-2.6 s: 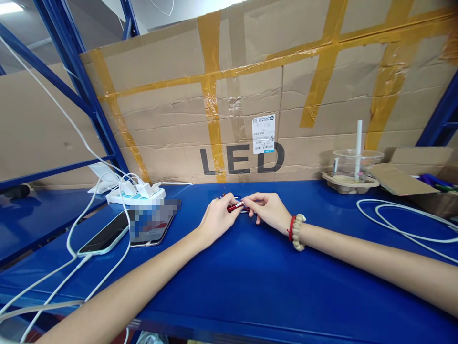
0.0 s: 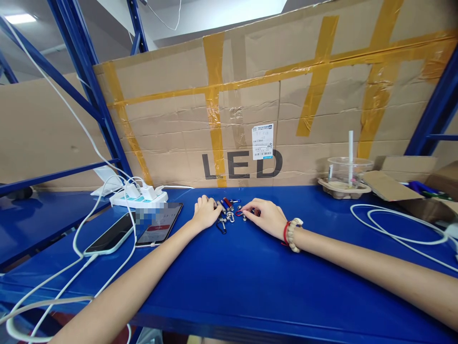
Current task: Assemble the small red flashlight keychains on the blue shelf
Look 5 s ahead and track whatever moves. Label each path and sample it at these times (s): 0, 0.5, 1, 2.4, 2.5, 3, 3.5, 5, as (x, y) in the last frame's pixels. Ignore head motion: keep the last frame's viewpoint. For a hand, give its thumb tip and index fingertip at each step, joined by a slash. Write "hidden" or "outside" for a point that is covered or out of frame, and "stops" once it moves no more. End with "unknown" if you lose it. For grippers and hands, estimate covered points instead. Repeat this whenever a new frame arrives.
red mini flashlight body: (218, 205) hidden hidden hidden hidden hidden (214, 215) hidden
black mini flashlight body: hidden (217, 209) (218, 212) (231, 205) (233, 205) (222, 208) (218, 210) hidden
left hand: (220, 204)/(216, 209) (212, 211)/(222, 207) (218, 216)/(226, 215) (232, 206)/(232, 205) (232, 207)/(233, 205) (225, 202)/(231, 201) (214, 203)/(220, 206) (233, 208)/(232, 196)

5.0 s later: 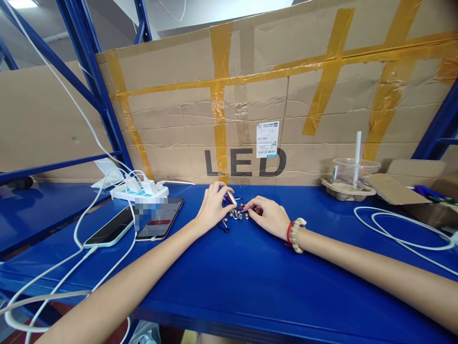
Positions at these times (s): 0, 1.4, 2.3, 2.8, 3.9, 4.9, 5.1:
blue mini flashlight body: (227, 203) (234, 208) (240, 206) hidden hidden hidden hidden
left hand: (235, 205)/(234, 193) (233, 207)/(231, 200) (228, 197)/(233, 197) (232, 203)/(237, 198) (227, 195)/(229, 191) (224, 205)/(225, 204) (225, 204)/(225, 202)
right hand: (252, 210)/(245, 212) (251, 210)/(245, 212) (247, 207)/(244, 206) (251, 199)/(248, 199) (250, 201)/(245, 195) (251, 202)/(245, 198) (251, 202)/(245, 199)

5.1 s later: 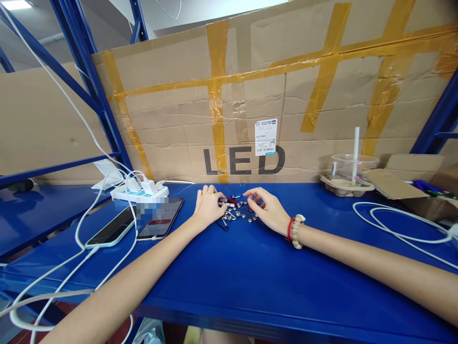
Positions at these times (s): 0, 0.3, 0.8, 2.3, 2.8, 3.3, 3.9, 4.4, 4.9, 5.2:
left hand: (224, 203)/(225, 200) (225, 200)/(229, 198) (220, 194)/(228, 192) (225, 199)/(229, 200) (229, 203)/(232, 203) (221, 207)/(230, 206) (223, 198)/(229, 194) (230, 206)/(231, 193) (230, 205)/(237, 206) (227, 201)/(236, 203)

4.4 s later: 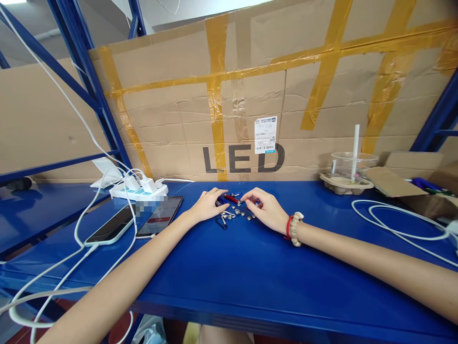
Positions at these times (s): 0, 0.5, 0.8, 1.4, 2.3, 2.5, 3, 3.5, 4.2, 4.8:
flashlight cap with red carabiner: hidden hidden hidden (247, 204) (248, 202) (250, 200) (249, 201) (245, 197) (238, 198) (239, 198)
left hand: (229, 204)/(230, 191) (229, 203)/(236, 204) (226, 199)/(235, 200) (218, 195)/(227, 197) (219, 186)/(225, 184) (218, 188)/(223, 186) (220, 189)/(224, 188) (227, 186)/(231, 193) (243, 199)/(247, 188) (237, 193)/(236, 205)
right hand: (248, 201)/(242, 202) (248, 201)/(242, 202) (248, 201)/(241, 202) (253, 198)/(248, 193) (252, 202)/(249, 199) (255, 193)/(252, 193) (248, 204)/(251, 200) (249, 194)/(247, 198) (246, 200)/(236, 196) (245, 198)/(238, 190)

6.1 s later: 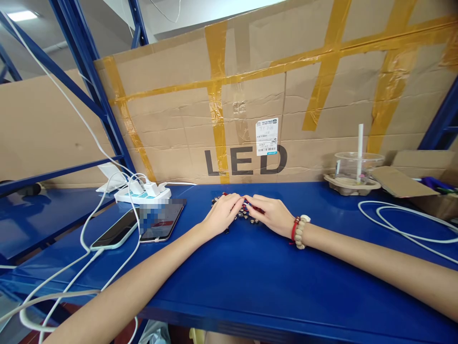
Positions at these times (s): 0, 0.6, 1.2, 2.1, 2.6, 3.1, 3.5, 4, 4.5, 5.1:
left hand: (243, 200)/(240, 210) (250, 203)/(245, 210) (251, 205)/(245, 210) (252, 206)/(249, 212) (250, 204)/(248, 206) (252, 207)/(251, 208) (252, 202)/(252, 201) (250, 202)/(251, 201) (251, 203)/(252, 203) (253, 207)/(254, 201)
right hand: (248, 207)/(241, 201) (251, 201)/(241, 193) (251, 200)/(241, 195) (249, 200)/(239, 195) (250, 198)/(240, 192) (251, 199)/(240, 196) (253, 196)/(243, 193) (252, 197)/(242, 192) stops

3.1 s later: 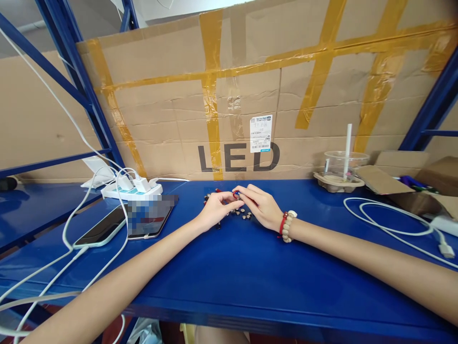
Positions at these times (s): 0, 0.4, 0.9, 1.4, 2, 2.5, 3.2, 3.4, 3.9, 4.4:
left hand: (244, 202)/(242, 204) (243, 198)/(244, 197) (242, 197)/(242, 197) (243, 198)/(243, 199) (244, 203)/(245, 197) (245, 202)/(245, 200) (241, 198)/(243, 195) (239, 194)/(242, 189) (234, 197)/(235, 191) (223, 195)/(228, 198)
right hand: (242, 195)/(231, 191) (245, 192)/(235, 189) (244, 192)/(234, 188) (243, 194)/(233, 190) (242, 194)/(232, 192) (242, 194)/(232, 194) (242, 193)/(233, 190) (242, 193)/(233, 185) (246, 192)/(239, 185) (250, 195)/(241, 193)

